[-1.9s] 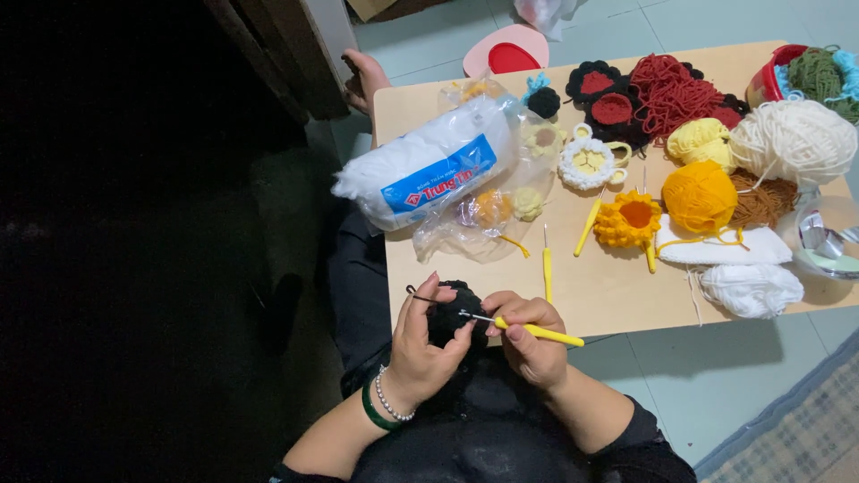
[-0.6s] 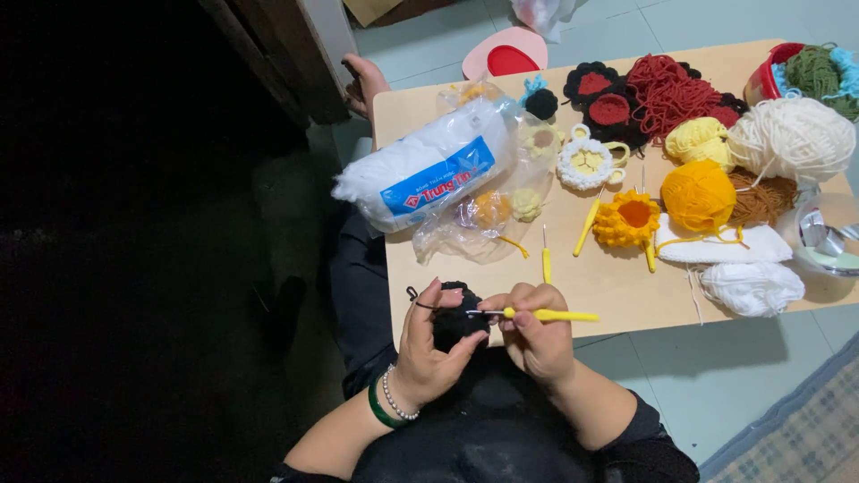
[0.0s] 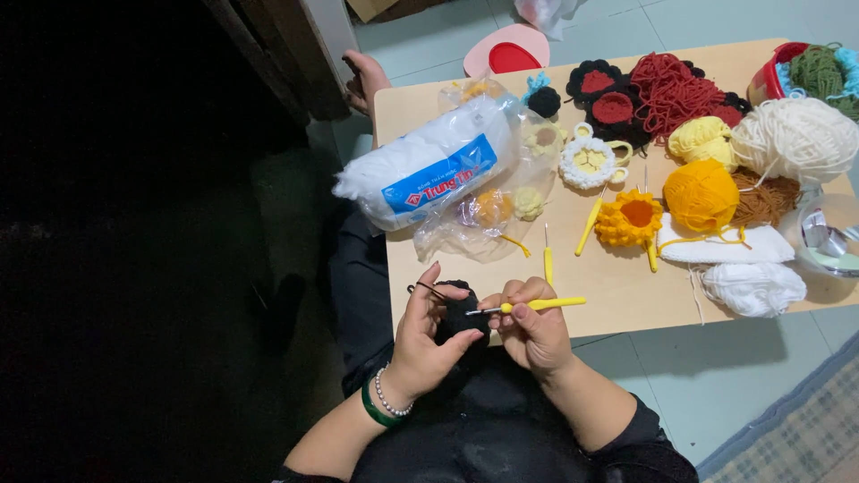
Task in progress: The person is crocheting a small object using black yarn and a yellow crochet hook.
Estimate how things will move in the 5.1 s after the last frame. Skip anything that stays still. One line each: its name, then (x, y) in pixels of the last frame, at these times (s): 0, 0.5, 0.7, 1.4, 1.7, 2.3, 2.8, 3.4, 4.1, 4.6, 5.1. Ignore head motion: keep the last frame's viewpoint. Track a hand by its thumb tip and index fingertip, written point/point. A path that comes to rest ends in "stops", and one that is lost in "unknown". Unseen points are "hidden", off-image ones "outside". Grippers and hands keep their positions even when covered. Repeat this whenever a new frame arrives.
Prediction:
yellow crochet hook: (530, 306) (544, 307) (551, 311) (552, 338) (535, 371) (547, 342) (526, 306) (549, 298) (544, 363) (533, 382) (533, 374)
left hand: (475, 338)/(442, 267) (474, 336)/(441, 274) (474, 335)/(444, 277) (474, 336)/(446, 278) (476, 336)/(438, 275) (478, 341)/(454, 270) (475, 338)/(449, 273) (476, 345)/(460, 281) (475, 339)/(454, 280) (481, 344)/(457, 280) (484, 344)/(449, 275)
right hand: (517, 308)/(518, 302) (527, 313)/(532, 306) (531, 319)/(532, 312) (515, 337)/(515, 328) (503, 362)/(503, 353) (524, 339)/(530, 332) (520, 309)/(522, 300) (526, 309)/(528, 303) (506, 352)/(503, 342) (499, 362)/(507, 358) (505, 364)/(514, 360)

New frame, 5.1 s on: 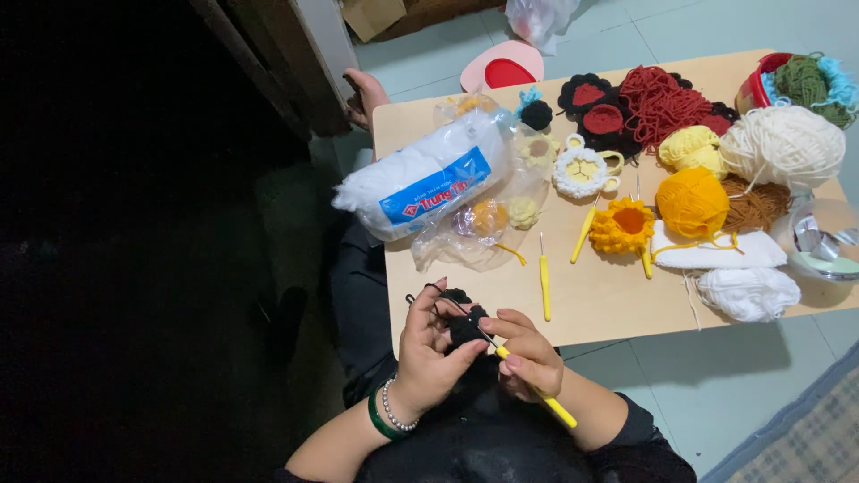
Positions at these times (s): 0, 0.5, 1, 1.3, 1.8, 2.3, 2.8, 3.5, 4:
yellow crochet hook: (529, 378) (524, 379) (528, 354) (522, 340) (522, 343) (510, 352) (515, 352) (536, 353) (525, 353)
left hand: (481, 350)/(445, 282) (480, 351)/(448, 287) (481, 335)/(412, 294) (476, 335)/(403, 277) (464, 344)/(438, 264) (439, 311)/(436, 289) (432, 300)/(447, 290) (470, 356)/(472, 281) (481, 332)/(461, 274)
right hand: (502, 369)/(509, 365) (493, 366)/(504, 366) (496, 340)/(496, 331) (496, 338)/(501, 322) (502, 350)/(498, 344) (487, 359)/(482, 355) (490, 352)/(485, 345) (506, 349)/(499, 355) (499, 347)/(496, 345)

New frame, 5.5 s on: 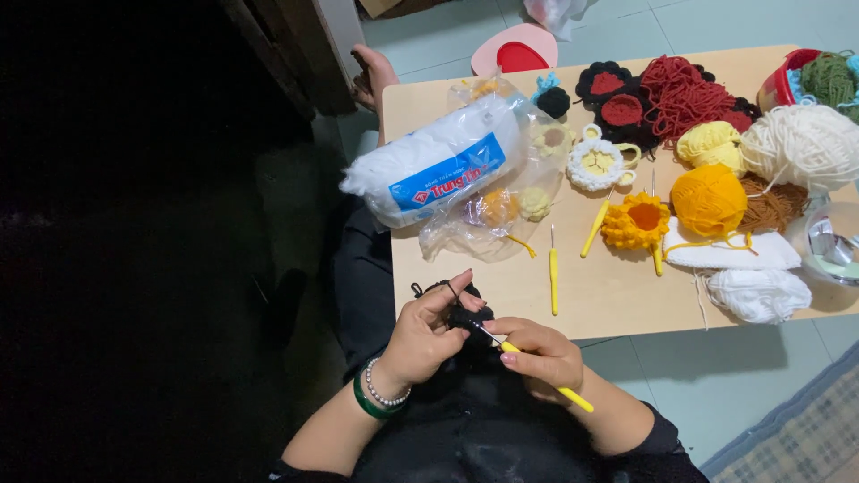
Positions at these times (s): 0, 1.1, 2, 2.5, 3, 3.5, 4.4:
yellow crochet hook: (537, 369) (544, 376) (547, 382) (555, 366) (553, 357) (541, 323) (535, 315)
small black crochet piece: (471, 326) (469, 339) (462, 346) (464, 348) (464, 352) (473, 331) (479, 323)
left hand: (460, 337)/(474, 276) (458, 346)/(480, 287) (446, 347)/(491, 316) (450, 345)/(497, 329) (454, 348)/(503, 334) (476, 344)/(487, 277) (490, 339)/(461, 262)
right hand: (509, 364)/(509, 360) (509, 370)/(513, 365) (515, 382)/(508, 380) (521, 375)/(516, 369) (526, 366)/(518, 365) (526, 329)/(515, 323) (518, 319)/(516, 319)

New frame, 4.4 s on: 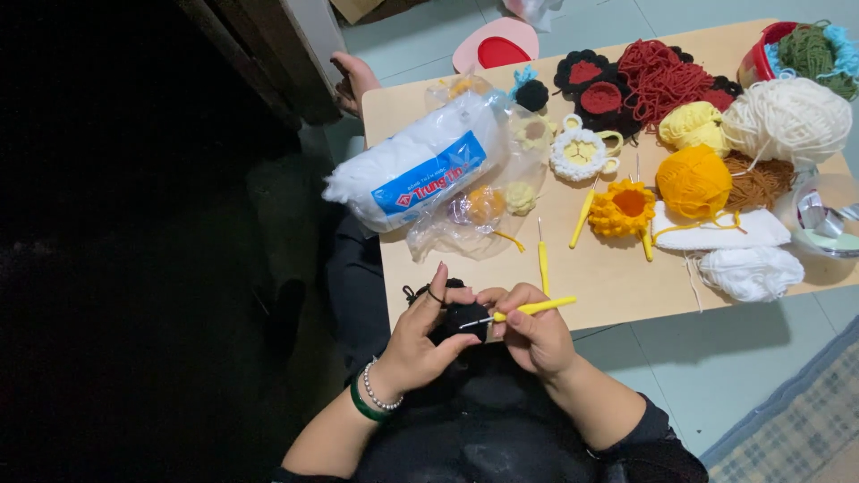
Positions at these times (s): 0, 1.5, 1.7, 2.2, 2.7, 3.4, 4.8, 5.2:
yellow crochet hook: (523, 311) (508, 302) (517, 312) (509, 300) (500, 306) (500, 303) (515, 278) (522, 287)
small black crochet piece: (466, 323) (458, 310) (461, 313) (457, 311) (455, 316) (456, 316) (476, 303) (470, 310)
left hand: (479, 339)/(444, 264) (463, 323)/(400, 259) (465, 328)/(404, 257) (457, 328)/(417, 255) (451, 317)/(408, 253) (466, 332)/(410, 258) (422, 271)/(431, 266) (482, 337)/(465, 292)
right hand: (507, 316)/(505, 316) (509, 302)/(500, 295) (506, 314)/(500, 307) (510, 296)/(499, 297) (499, 302)/(489, 301) (503, 295)/(492, 295) (504, 272)/(501, 270) (503, 282)/(503, 278)

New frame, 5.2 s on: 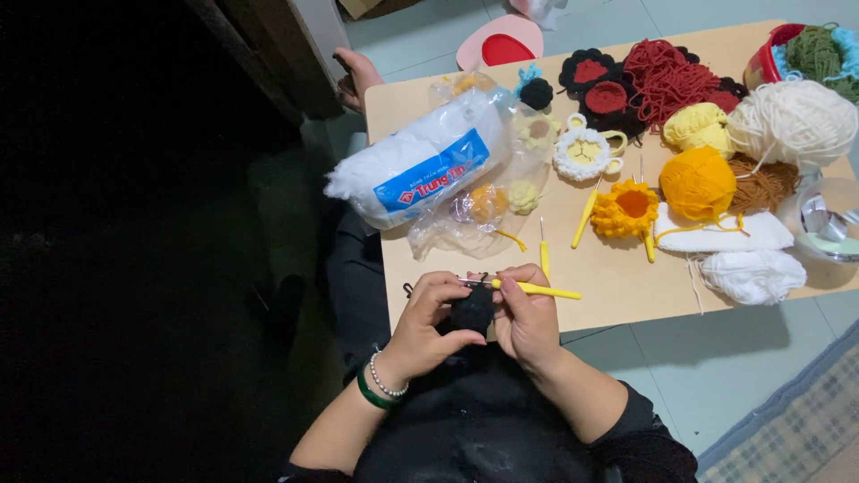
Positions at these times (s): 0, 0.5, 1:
left hand: (483, 336)/(467, 291) (478, 327)/(484, 294) (465, 373)/(450, 284)
right hand: (505, 282)/(505, 277) (489, 288)/(489, 285) (486, 288)/(488, 287)

